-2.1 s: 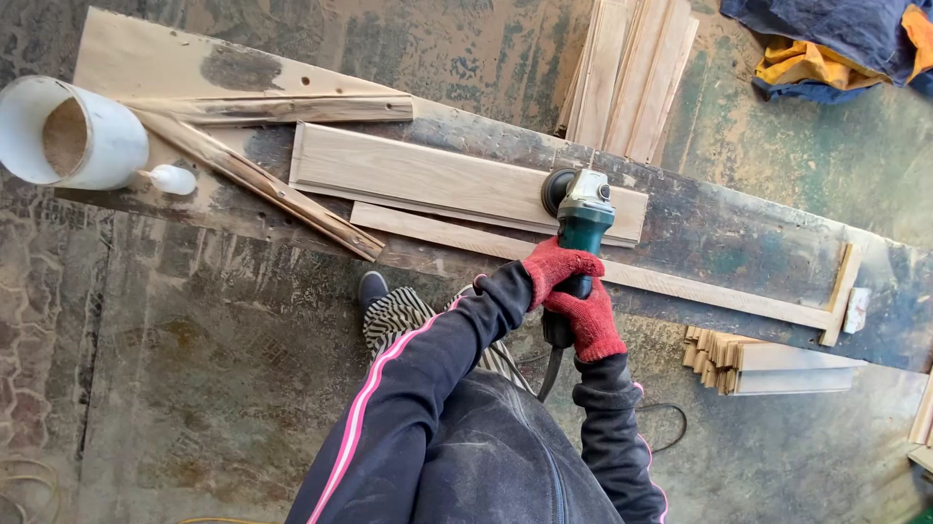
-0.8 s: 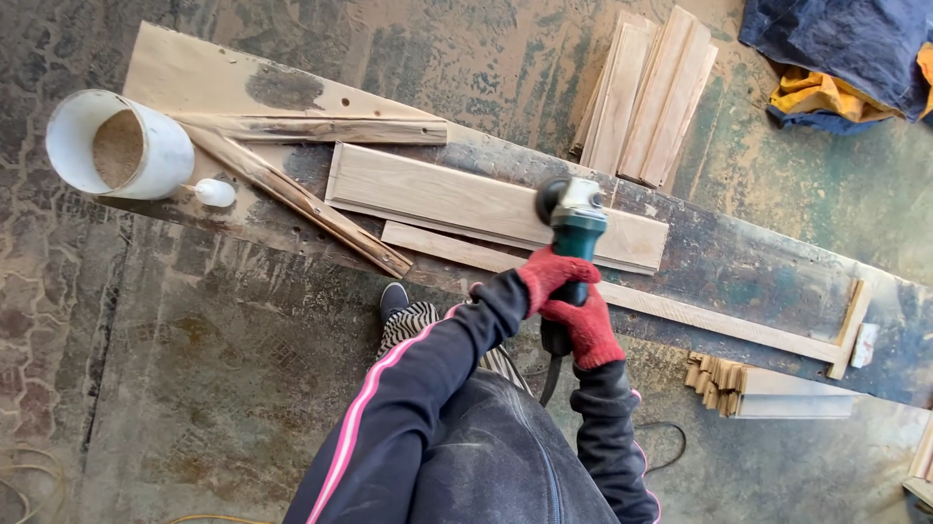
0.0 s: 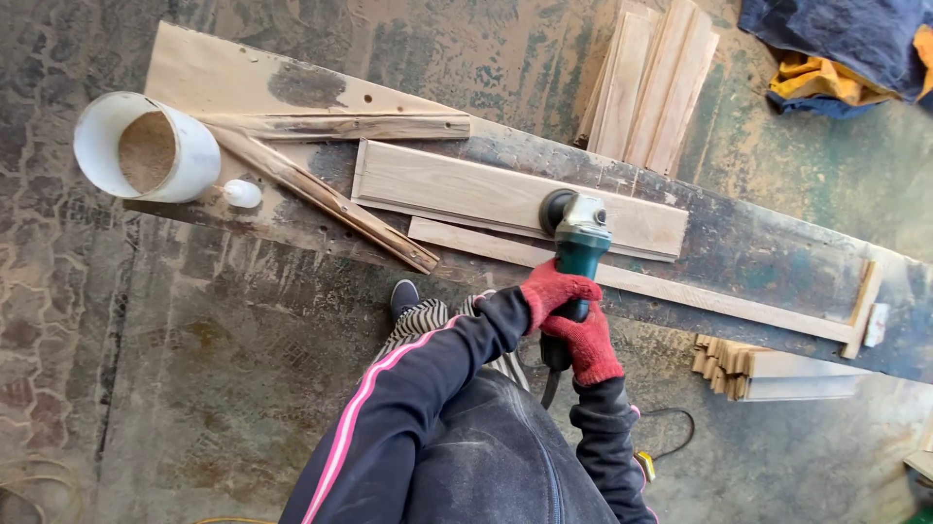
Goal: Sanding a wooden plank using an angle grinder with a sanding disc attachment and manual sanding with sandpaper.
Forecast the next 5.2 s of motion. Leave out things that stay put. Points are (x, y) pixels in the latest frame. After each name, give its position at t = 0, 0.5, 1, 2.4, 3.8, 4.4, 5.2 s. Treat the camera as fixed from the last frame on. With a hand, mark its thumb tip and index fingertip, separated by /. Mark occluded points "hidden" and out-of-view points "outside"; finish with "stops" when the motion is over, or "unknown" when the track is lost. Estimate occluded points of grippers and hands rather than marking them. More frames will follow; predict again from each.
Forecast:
green angle grinder: (576, 259) (505, 251) (513, 252) (492, 235) (488, 232) (863, 375) (854, 392)
wide wooden plank: (519, 199) (519, 199) (519, 199) (519, 199) (519, 199) (519, 199) (704, 161)
left hand: (601, 296)/(584, 272) (543, 280)/(522, 262) (549, 281)/(531, 261) (525, 261)/(511, 244) (508, 248)/(495, 238) (790, 338)/(787, 317) (723, 172)/(721, 166)
right hand: (536, 324)/(561, 307) (479, 318)/(500, 281) (486, 319)/(510, 291) (469, 310)/(489, 277) (466, 300)/(490, 255) (802, 392)/(819, 357) (811, 410)/(806, 371)

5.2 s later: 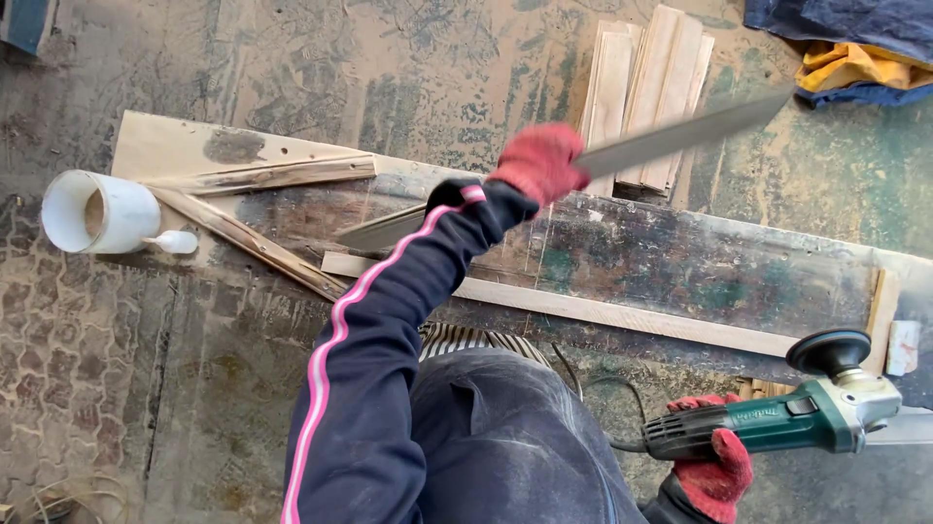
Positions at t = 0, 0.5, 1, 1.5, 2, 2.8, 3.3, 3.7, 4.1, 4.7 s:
green angle grinder: (780, 422) (764, 392) (751, 384) (752, 415) (735, 394) (580, 326) (419, 264) (425, 268) (384, 259) (358, 252)
wide wooden plank: (571, 169) (482, 238) (465, 235) (457, 229) (454, 232) stops
left hand: (573, 179)/(571, 174) (450, 236)/(446, 246) (402, 267)/(414, 266) (622, 272)/(627, 229) (619, 284)/(628, 252) (536, 367)/(570, 337) (431, 301)/(441, 279) (440, 302)/(446, 283) (405, 285)/(410, 270) (384, 269)/(390, 261)
right hand: (721, 441)/(733, 397) (711, 416)/(721, 370) (704, 410)/(712, 365) (700, 439)/(710, 397) (691, 419)/(698, 379) (554, 373)/(562, 349) (386, 340)/(412, 329) (386, 334)/(412, 326) (346, 327)/(377, 316) (319, 323)/(351, 310)

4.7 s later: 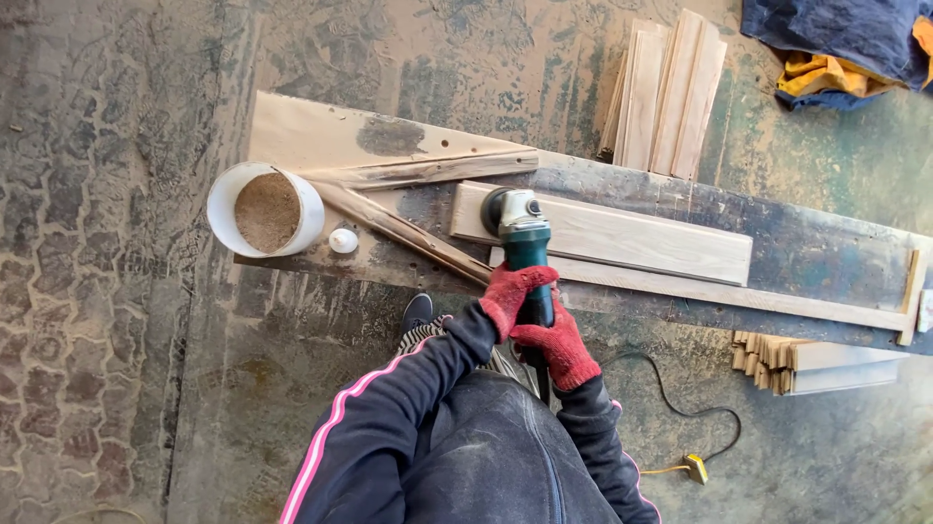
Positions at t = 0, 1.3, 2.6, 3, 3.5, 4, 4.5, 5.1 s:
green angle grinder: (526, 256) (556, 254) (547, 245) (551, 244) (642, 278) (550, 275) (576, 273) (560, 265)
left hand: (559, 273)/(540, 263) (588, 277)/(568, 266) (575, 264)/(556, 257) (580, 267)/(562, 257) (664, 311)/(642, 290) (581, 300)/(559, 283) (597, 300)/(578, 284) (581, 284)/(562, 270)
right hand: (507, 333)/(529, 317) (534, 325)/(554, 312) (526, 321)/(545, 308) (531, 320)/(549, 308) (591, 344)/(612, 339) (531, 351)/(550, 335) (539, 347)/(560, 337) (536, 340)/(555, 326)

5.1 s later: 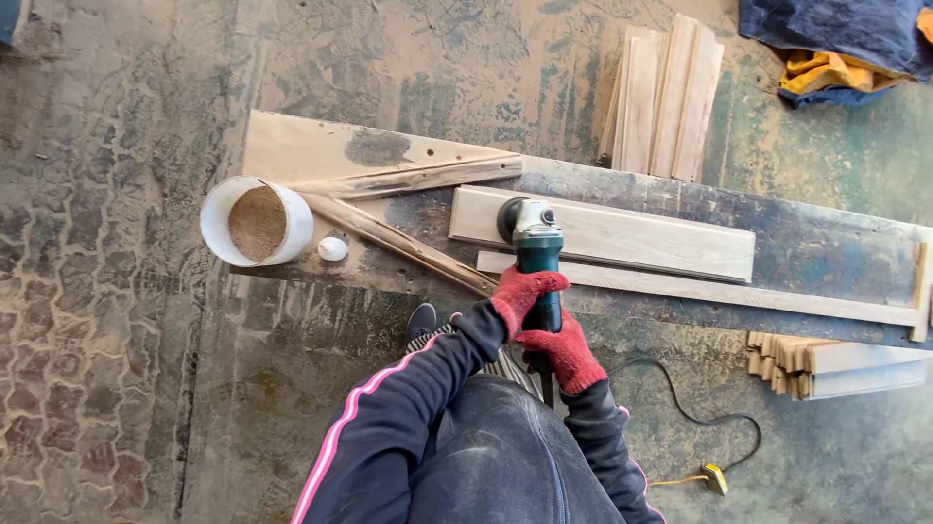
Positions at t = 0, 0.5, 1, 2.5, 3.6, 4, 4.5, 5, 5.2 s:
green angle grinder: (538, 263) (515, 260) (564, 257) (523, 273) (539, 261) (562, 258) (508, 264) (572, 268) (539, 268)
left hand: (560, 281)/(543, 268) (550, 275)/(531, 266) (592, 280)/(573, 267) (559, 289)/(536, 280) (574, 277)/(553, 267) (588, 276)/(568, 265) (549, 278)/(523, 269) (600, 290)/(579, 275) (575, 286)/(551, 273)
right hand: (514, 337)/(535, 323) (505, 334)/(524, 316) (539, 328)/(558, 318) (509, 356)/(525, 328) (522, 337)/(540, 319) (534, 336)/(553, 320) (497, 345)/(512, 316) (540, 346)/(559, 334) (520, 348)/(539, 327)

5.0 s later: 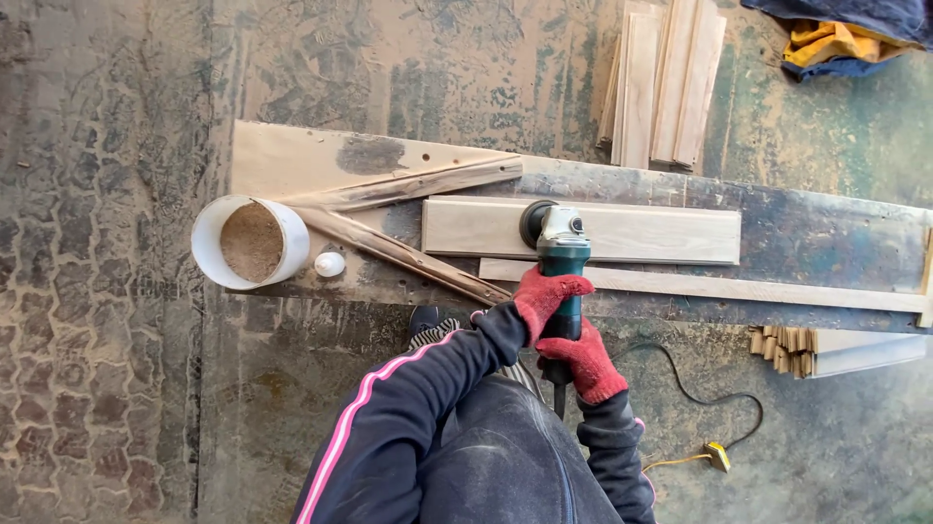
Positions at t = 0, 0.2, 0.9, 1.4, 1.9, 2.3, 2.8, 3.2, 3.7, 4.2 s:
green angle grinder: (561, 266) (527, 268) (533, 263) (488, 273) (551, 258) (520, 251) (555, 242) (583, 248) (530, 245) (606, 252)
left hand: (590, 288)/(569, 272) (563, 286)/(540, 271) (562, 280)/(542, 266) (535, 279)/(503, 273) (585, 276)/(567, 264) (554, 259)/(541, 256) (593, 258)/(574, 248) (633, 264)/(625, 258) (582, 263)/(568, 252) (653, 288)/(645, 279)
right hand: (531, 348)/(550, 333) (510, 351)/(529, 328) (506, 349)/(528, 328) (483, 356)/(501, 328) (530, 333)/(547, 308) (524, 330)/(531, 295) (541, 315)/(552, 286) (558, 319)/(571, 295) (519, 324)/(532, 287) (567, 312)/(583, 290)

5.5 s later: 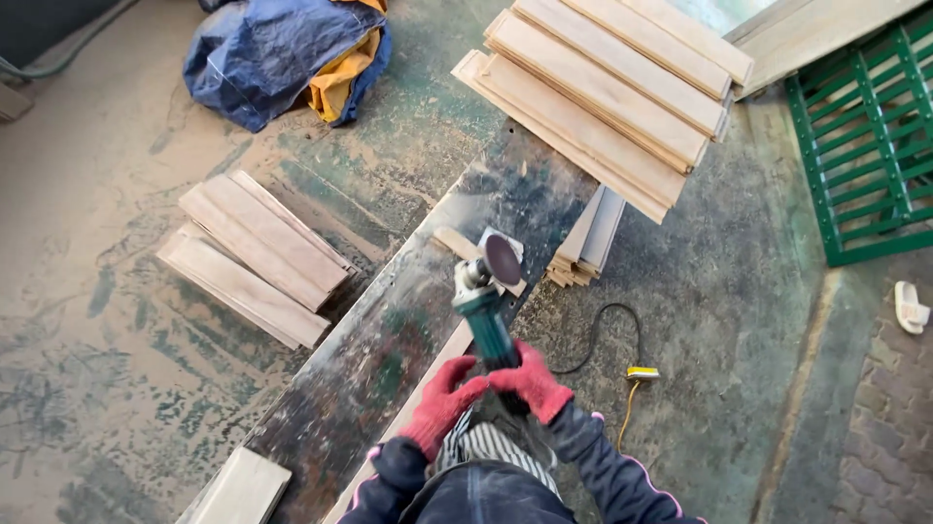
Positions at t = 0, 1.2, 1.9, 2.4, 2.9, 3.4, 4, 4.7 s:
green angle grinder: (487, 326) (535, 175) stops
wide wooden plank: (238, 492) outside (330, 372) (347, 335) (326, 344) stops
white sandpaper piece: (503, 245) (484, 198) (493, 215) (461, 221) (401, 246) (423, 213) (346, 270) (399, 207)
left hand: (478, 386)/(473, 364) (298, 476)/(246, 442) (419, 293)/(393, 269) (318, 346)/(281, 342) (295, 368)/(269, 358) stops
right hand: (491, 383)/(490, 350) (492, 233)/(487, 209) (501, 245)/(490, 220) (473, 249)/(459, 230) (418, 276)/(418, 259) (416, 266)/(429, 238) (356, 329)/(359, 288) (399, 258)/(405, 226)

